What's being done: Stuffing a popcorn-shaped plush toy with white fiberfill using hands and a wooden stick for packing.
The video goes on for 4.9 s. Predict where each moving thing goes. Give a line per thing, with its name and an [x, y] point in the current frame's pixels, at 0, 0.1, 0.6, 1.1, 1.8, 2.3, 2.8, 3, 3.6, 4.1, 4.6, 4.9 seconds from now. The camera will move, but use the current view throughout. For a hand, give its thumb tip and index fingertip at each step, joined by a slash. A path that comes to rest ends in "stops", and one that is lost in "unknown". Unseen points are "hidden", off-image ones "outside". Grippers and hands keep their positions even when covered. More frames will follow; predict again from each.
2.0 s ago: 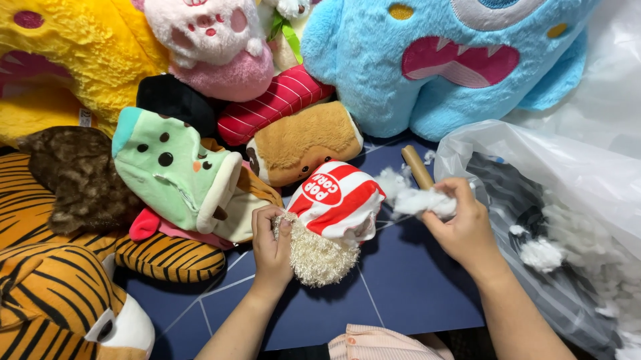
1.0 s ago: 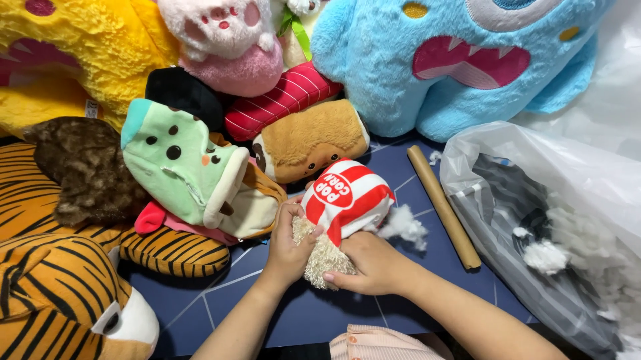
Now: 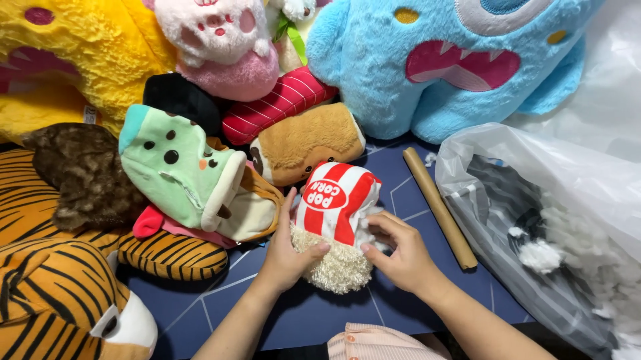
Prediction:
red-and-white popcorn plush toy: [337, 225] [336, 227] [344, 206] [346, 212] [342, 214] [350, 222] [357, 235] [361, 238] [342, 241] [363, 242] stops
small wad of white fiberfill: [373, 230] [372, 225] [385, 213] [386, 208] hidden hidden hidden hidden hidden hidden hidden hidden
large handful of white fiberfill: [540, 256] [540, 256] [540, 256] [540, 256] [540, 256] [540, 256] [540, 256] [540, 256] [540, 256] [540, 256] [588, 270] [592, 253]
left hand: [323, 241]/[295, 191] [301, 234]/[289, 189] [346, 259]/[315, 203] [344, 268]/[341, 221] [340, 270]/[330, 211] [349, 277]/[334, 216] [352, 297]/[338, 219] [351, 293]/[337, 220] [328, 250]/[299, 199] [351, 265]/[320, 203] [346, 259]/[322, 206] [346, 257]/[323, 206]
right hand: [359, 246]/[364, 222] [359, 244]/[365, 224] [381, 242]/[381, 231] [365, 233]/[358, 227] [357, 262]/[349, 236] [368, 247]/[368, 237] [375, 276]/[368, 246] [366, 280]/[368, 240] [395, 262]/[384, 244] [545, 251]/[581, 224] [597, 242]/[616, 236] [630, 234]/outside

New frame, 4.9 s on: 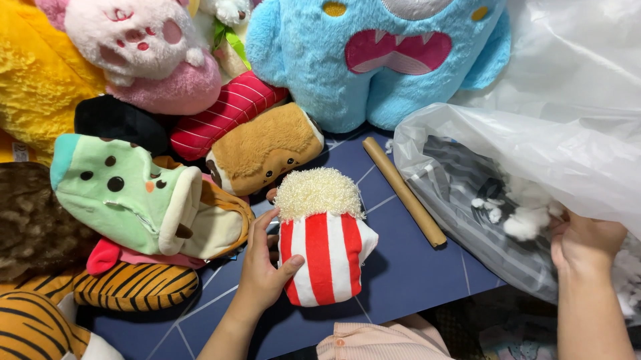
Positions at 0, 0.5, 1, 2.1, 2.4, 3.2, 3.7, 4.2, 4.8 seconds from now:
red-and-white popcorn plush toy: [322, 236] [322, 237] [321, 235] [309, 230] [303, 231] [300, 226] stops
large handful of white fiberfill: [531, 215] [538, 201] [529, 200] [396, 218] [364, 226] [359, 214] [374, 219] [378, 214] [367, 218]
left hand: [304, 258]/[278, 210] [305, 258]/[281, 212] [305, 256]/[281, 212] [277, 244]/[270, 209] [304, 277]/[278, 212] [302, 267]/[271, 209] [329, 288]/[324, 239] [319, 288]/[320, 248] [317, 282]/[315, 243]
right hand: [563, 191]/[582, 185] [533, 210]/[559, 192] [527, 207]/[546, 202] [383, 245]/[376, 228] [342, 252]/[328, 240] [355, 251]/[350, 224] [342, 273]/[324, 245] [333, 265]/[326, 247] [382, 237]/[372, 215]

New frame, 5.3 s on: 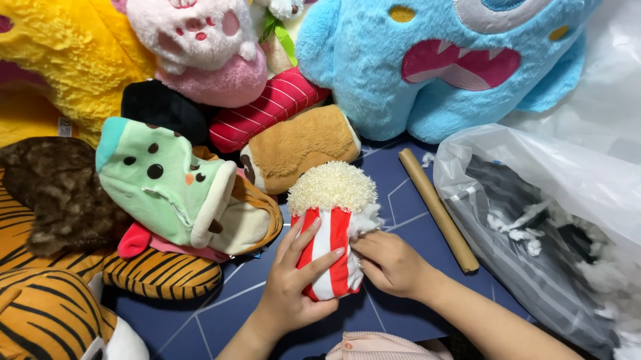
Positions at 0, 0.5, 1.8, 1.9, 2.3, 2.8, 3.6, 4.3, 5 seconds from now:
red-and-white popcorn plush toy: [330, 228] [330, 228] [328, 226] [330, 228] [336, 230] [334, 227] [348, 236] [348, 246] [352, 244]
wooden stuffing stick: [438, 210] [438, 210] [438, 210] [438, 210] [438, 210] [438, 210] [433, 218] [466, 264] [422, 266]
left hand: [338, 297]/[345, 254] [347, 296]/[353, 263] [344, 295]/[353, 275] [348, 297]/[355, 274] [333, 271]/[294, 214] [342, 294]/[342, 238] [342, 271]/[292, 210] [320, 242]/[291, 201] [337, 229]/[321, 188]
right hand: [363, 260]/[353, 248] [368, 257]/[360, 244] [355, 243]/[337, 239] [359, 245]/[339, 235] [379, 288]/[358, 243] [334, 266]/[325, 238] [441, 260]/[440, 224] [479, 294]/[462, 281] [427, 289]/[417, 256]

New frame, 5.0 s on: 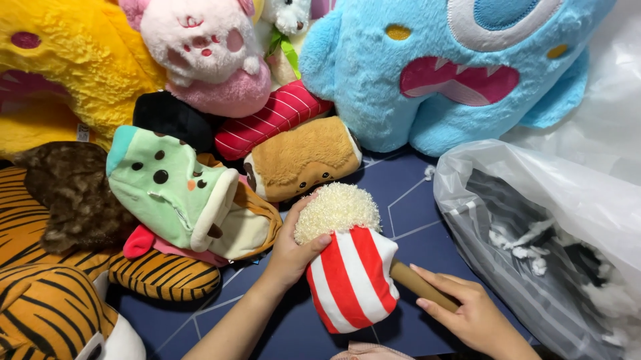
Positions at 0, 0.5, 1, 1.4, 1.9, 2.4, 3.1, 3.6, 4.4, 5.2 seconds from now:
red-and-white popcorn plush toy: [346, 256] [341, 259] [328, 255] [328, 258] [329, 262] [328, 252] [324, 248] [321, 239] [328, 251] [331, 261]
wooden stuffing stick: [413, 282] [397, 291] [402, 288] [404, 286] [391, 289] [409, 297] [390, 267] [394, 268] [402, 278] [384, 293]
left hand: [331, 240]/[319, 199] [347, 262]/[320, 205] [312, 245]/[299, 204] [310, 258]/[302, 208] [321, 262]/[311, 214] [315, 256]/[303, 212] [308, 246]/[302, 213] [305, 261]/[298, 220] [302, 265]/[307, 222] [307, 259]/[315, 224]
right hand: [422, 305]/[413, 270] [386, 300]/[376, 280] [411, 304]/[401, 276] [413, 307]/[408, 277] [389, 290]/[374, 276] [423, 308]/[406, 286] [393, 282]/[388, 251] [400, 287]/[398, 254] [416, 280]/[392, 265] [382, 300]/[373, 286]

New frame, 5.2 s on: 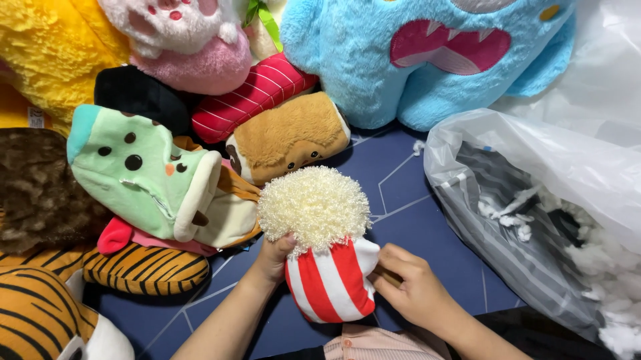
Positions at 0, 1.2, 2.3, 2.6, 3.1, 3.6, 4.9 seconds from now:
red-and-white popcorn plush toy: [322, 242] [318, 212] [320, 209] [300, 206] [323, 212] [325, 206] [328, 203]
wooden stuffing stick: [379, 270] [370, 248] [377, 232] [376, 234] [393, 235] [391, 217] [401, 217]
left hand: [298, 241]/[303, 205] [303, 234]/[298, 199] [327, 242]/[310, 204] [266, 227]/[277, 189] [305, 230]/[292, 189] [328, 232]/[316, 203] [317, 224]/[306, 189]
right hand: [377, 276]/[367, 264] [376, 259]/[363, 241] [369, 246]/[366, 221] [391, 251]/[382, 229] [396, 251]/[397, 227] [392, 225]/[384, 205] [497, 176]/[500, 162]

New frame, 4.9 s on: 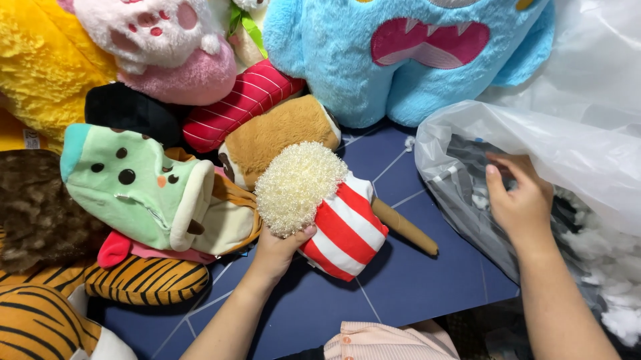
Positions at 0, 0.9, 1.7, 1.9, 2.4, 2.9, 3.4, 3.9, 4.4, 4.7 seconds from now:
right hand: [486, 173]/[488, 160] [457, 162]/[470, 150] [474, 145]/[493, 149] [476, 145]/[492, 144] [478, 145]/[495, 130] [489, 144]/[507, 129] [475, 181]/[490, 170] [482, 152]/[498, 142] [472, 140]/[483, 124] [473, 144]/[487, 133]

